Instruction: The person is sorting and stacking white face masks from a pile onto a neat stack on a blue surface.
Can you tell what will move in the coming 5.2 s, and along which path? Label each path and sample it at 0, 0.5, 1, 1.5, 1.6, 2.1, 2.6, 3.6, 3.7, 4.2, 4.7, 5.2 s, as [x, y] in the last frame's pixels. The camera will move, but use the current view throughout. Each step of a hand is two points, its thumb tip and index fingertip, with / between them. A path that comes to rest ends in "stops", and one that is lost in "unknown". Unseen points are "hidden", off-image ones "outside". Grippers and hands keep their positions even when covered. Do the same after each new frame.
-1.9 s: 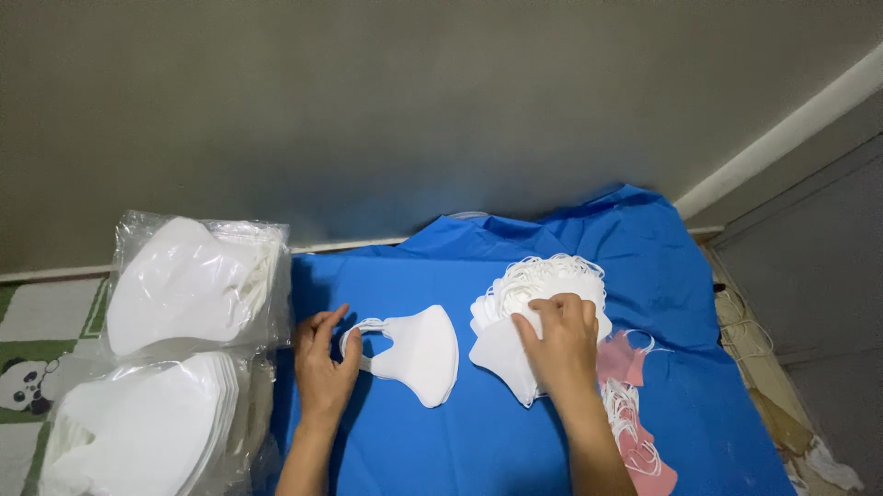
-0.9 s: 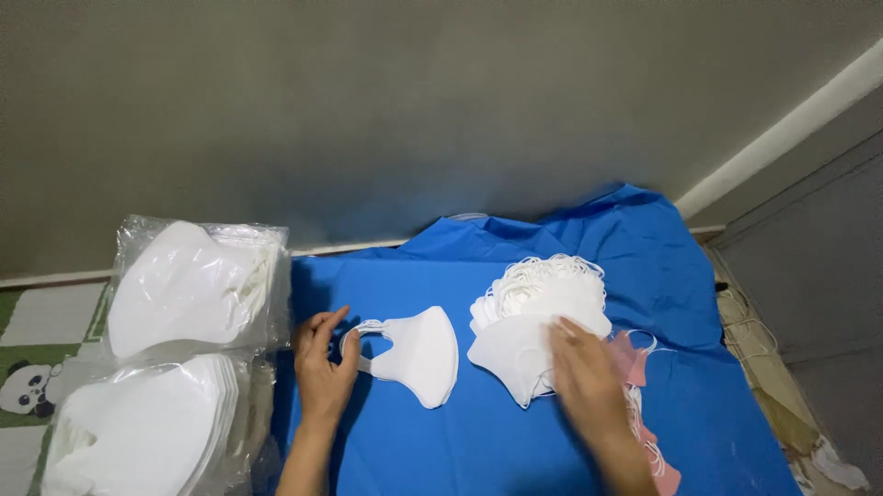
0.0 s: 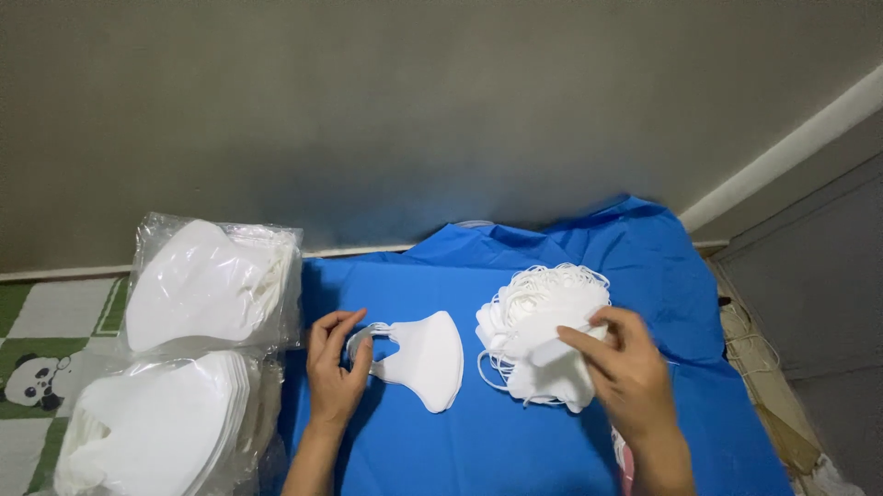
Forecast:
white face mask: [559, 350] [456, 360] [424, 351] [425, 348] [426, 348] [428, 347] [427, 342] [427, 342] [427, 342] [427, 342] hidden hidden
white face mask: hidden [557, 351] [557, 351] [557, 351] [557, 351] [557, 351] [557, 351] [556, 359] [550, 364] [450, 383] [417, 351] [420, 348]
left hand: [370, 343]/[365, 315] [403, 380]/[415, 338] [369, 340]/[369, 322] [370, 340]/[375, 322] [368, 342]/[373, 320] [366, 345]/[369, 313] [377, 340]/[368, 313] [376, 338]/[369, 314] [381, 340]/[372, 312] [433, 405]/[433, 332] [364, 340]/[364, 326] [372, 347]/[372, 319]
right hand: [583, 355]/[563, 334] [506, 391]/[491, 372] [459, 368]/[456, 340] [454, 365]/[456, 338] [453, 365]/[456, 339] [454, 365]/[455, 337] [543, 362]/[542, 338] [593, 349]/[591, 337] [599, 384]/[583, 363] [508, 378]/[494, 358] [455, 364]/[453, 335] [447, 363]/[454, 337]

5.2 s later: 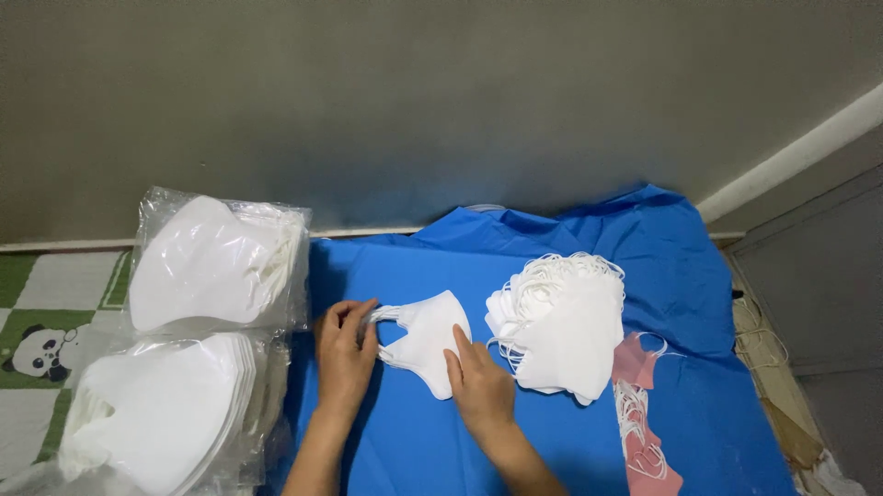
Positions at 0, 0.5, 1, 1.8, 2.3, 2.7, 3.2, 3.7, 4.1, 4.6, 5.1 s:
white face mask: [571, 347] [571, 347] [562, 349] [473, 363] [439, 342] [432, 341] [430, 342] [442, 344] [451, 340] stops
left hand: [374, 332]/[375, 304] [373, 327]/[370, 306] [373, 324]/[364, 302] [428, 377]/[427, 331] [377, 326]/[374, 307] [375, 332]/[366, 305] [365, 330]/[364, 309] [382, 336]/[379, 296] [400, 335]/[394, 303] [387, 324]/[381, 303] [385, 327]/[377, 302]
right hand: [451, 351]/[459, 325] [473, 374]/[480, 340] [564, 360]/[597, 331] [508, 373]/[526, 331] [467, 347]/[472, 319] [450, 351]/[464, 318] [447, 348]/[473, 319] [413, 392]/[464, 332] [430, 382]/[459, 339] [473, 383]/[499, 345] [563, 358]/[603, 332]

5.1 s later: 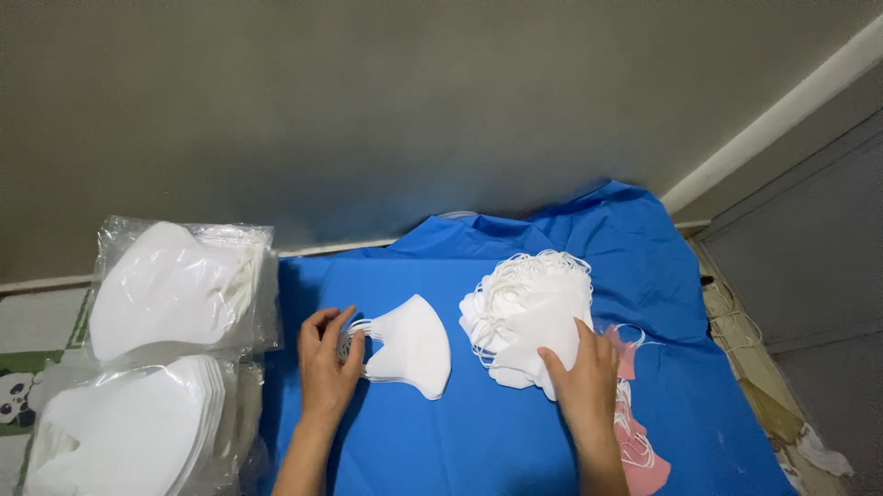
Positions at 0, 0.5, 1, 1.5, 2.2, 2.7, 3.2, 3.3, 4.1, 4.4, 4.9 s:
white face mask: [546, 342] [542, 345] [438, 360] [409, 342] [414, 344] [414, 344] [414, 344] [414, 344] hidden hidden hidden
white face mask: hidden hidden hidden [546, 342] [546, 342] [546, 343] [530, 352] [507, 366] [411, 344] stops
left hand: [363, 336]/[354, 312] [371, 342]/[356, 310] [404, 380]/[396, 326] [349, 336]/[349, 322] [358, 335]/[345, 313] [355, 334]/[338, 312] [359, 341]/[345, 310] [369, 357]/[364, 312] [352, 337]/[351, 322] [363, 339]/[354, 318] [358, 343]/[354, 323]
right hand: [542, 353]/[579, 324] [571, 351]/[581, 345] [479, 357]/[476, 334] [440, 345]/[439, 318] [450, 362]/[452, 330] [558, 356]/[590, 329] [553, 363]/[557, 350] [536, 373]/[532, 353] [439, 347]/[441, 318] [434, 345]/[437, 317] [444, 358]/[450, 332]

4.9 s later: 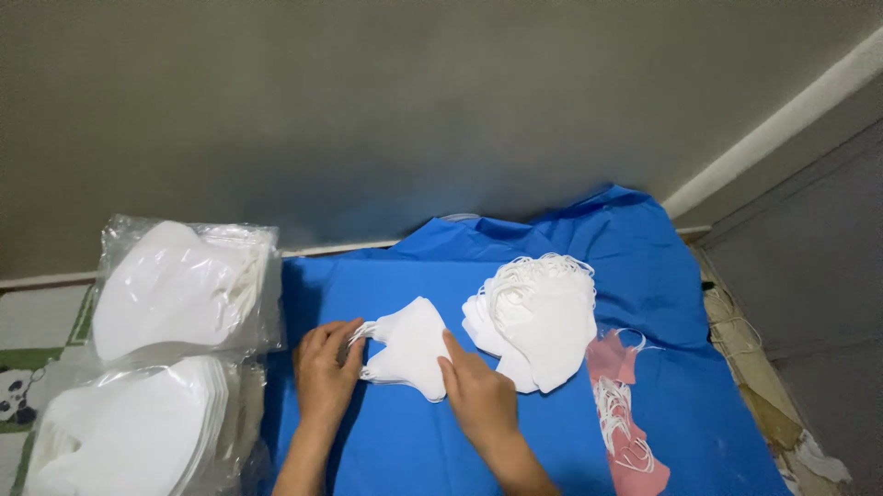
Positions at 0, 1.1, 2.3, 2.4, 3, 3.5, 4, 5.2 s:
white face mask: [550, 331] [551, 326] [414, 350] [414, 350] [412, 349] [417, 346] [417, 346] hidden
white face mask: hidden hidden [551, 327] [551, 327] [551, 327] [551, 327] [551, 328] [419, 356]
left hand: [362, 344]/[358, 323] [366, 341]/[356, 319] [343, 340]/[341, 321] [349, 340]/[348, 327] [373, 348]/[366, 316] [366, 344]/[347, 308] [365, 340]/[353, 314] [364, 345]/[357, 317]
right hand: [448, 360]/[454, 333] [549, 345]/[592, 311] [448, 357]/[447, 328] [449, 357]/[447, 329] [445, 360]/[444, 329] [479, 368]/[480, 341] [545, 345]/[593, 316] [445, 361]/[470, 305]

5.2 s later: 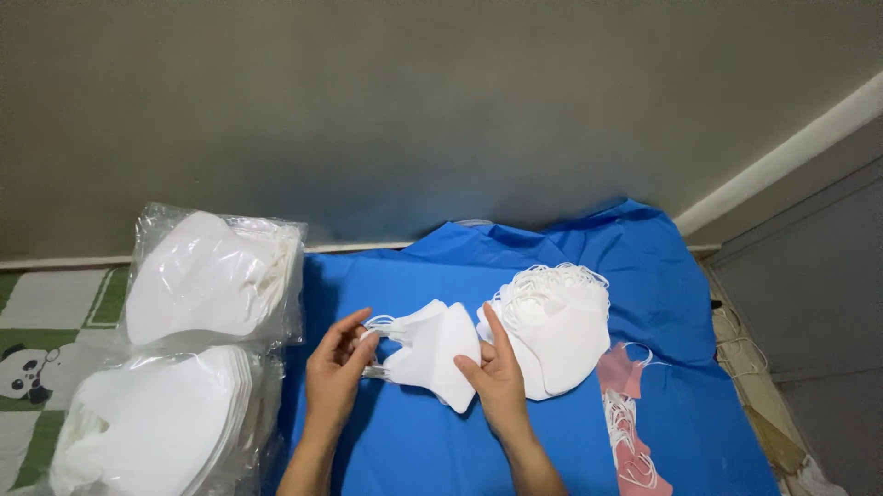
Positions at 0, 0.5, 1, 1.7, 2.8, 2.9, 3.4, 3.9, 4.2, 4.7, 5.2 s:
white face mask: [440, 355] [427, 348] [430, 347] [442, 331] [442, 331] [442, 331] hidden hidden hidden hidden hidden
white face mask: [566, 339] [566, 339] [566, 339] [562, 334] [483, 366] [472, 364] [437, 354] [433, 352] [433, 353] [440, 355] [440, 355]
left hand: [378, 344]/[372, 315] [376, 338]/[374, 320] [380, 338]/[376, 315] [380, 337]/[374, 314] [450, 382]/[434, 317] [440, 371]/[421, 306] [388, 335]/[389, 323] [388, 340]/[391, 318] [368, 353]/[390, 320] [391, 341]/[383, 310] [392, 339]/[383, 311]
right hand: [457, 364]/[483, 309] [447, 355]/[456, 324] [449, 355]/[463, 321] [568, 353]/[594, 340] [506, 379]/[515, 347] [500, 379]/[505, 347] [464, 361]/[466, 333] [455, 360]/[458, 336] [457, 361]/[457, 336] [576, 360]/[612, 343] [567, 361]/[594, 350]

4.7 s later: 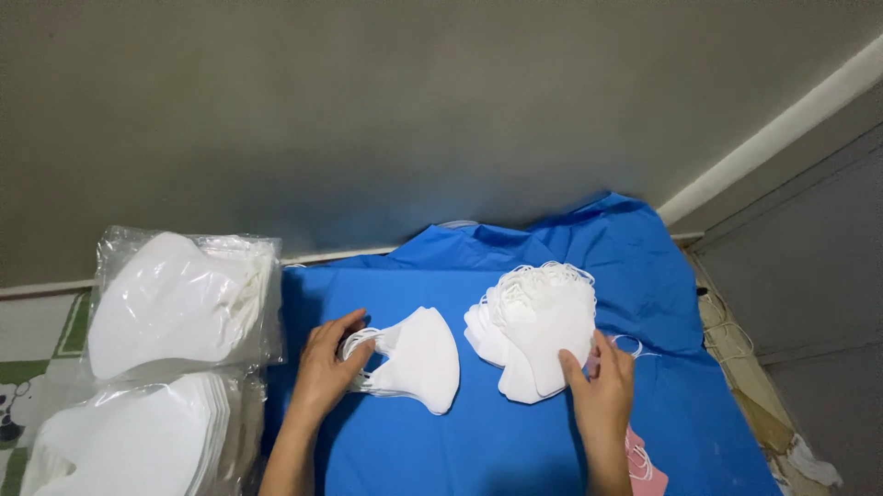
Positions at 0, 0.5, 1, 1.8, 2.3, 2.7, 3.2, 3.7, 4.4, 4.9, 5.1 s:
white face mask: [552, 333] [549, 333] [540, 343] [433, 357] [415, 355] [421, 358] [421, 358] [421, 358] hidden hidden hidden
white face mask: hidden hidden hidden [552, 329] [552, 329] [552, 329] [552, 329] [549, 329] [427, 356] [413, 358] [414, 358]
left hand: [372, 348]/[363, 317] [372, 347]/[363, 318] [373, 346]/[363, 315] [369, 346]/[369, 323] [359, 356]/[358, 324] [368, 351]/[356, 324] [365, 342]/[350, 323] [364, 341]/[350, 323] [390, 363]/[389, 321] [361, 343]/[364, 325] [361, 346]/[365, 327]
right hand: [560, 355]/[595, 335] [552, 356]/[578, 343] [552, 364]/[564, 359] [456, 362]/[463, 325] [435, 362]/[441, 332] [453, 372]/[461, 337] [551, 351]/[592, 329] [555, 353]/[595, 325] [460, 374]/[456, 339] [443, 367]/[440, 333] [444, 368]/[440, 335]

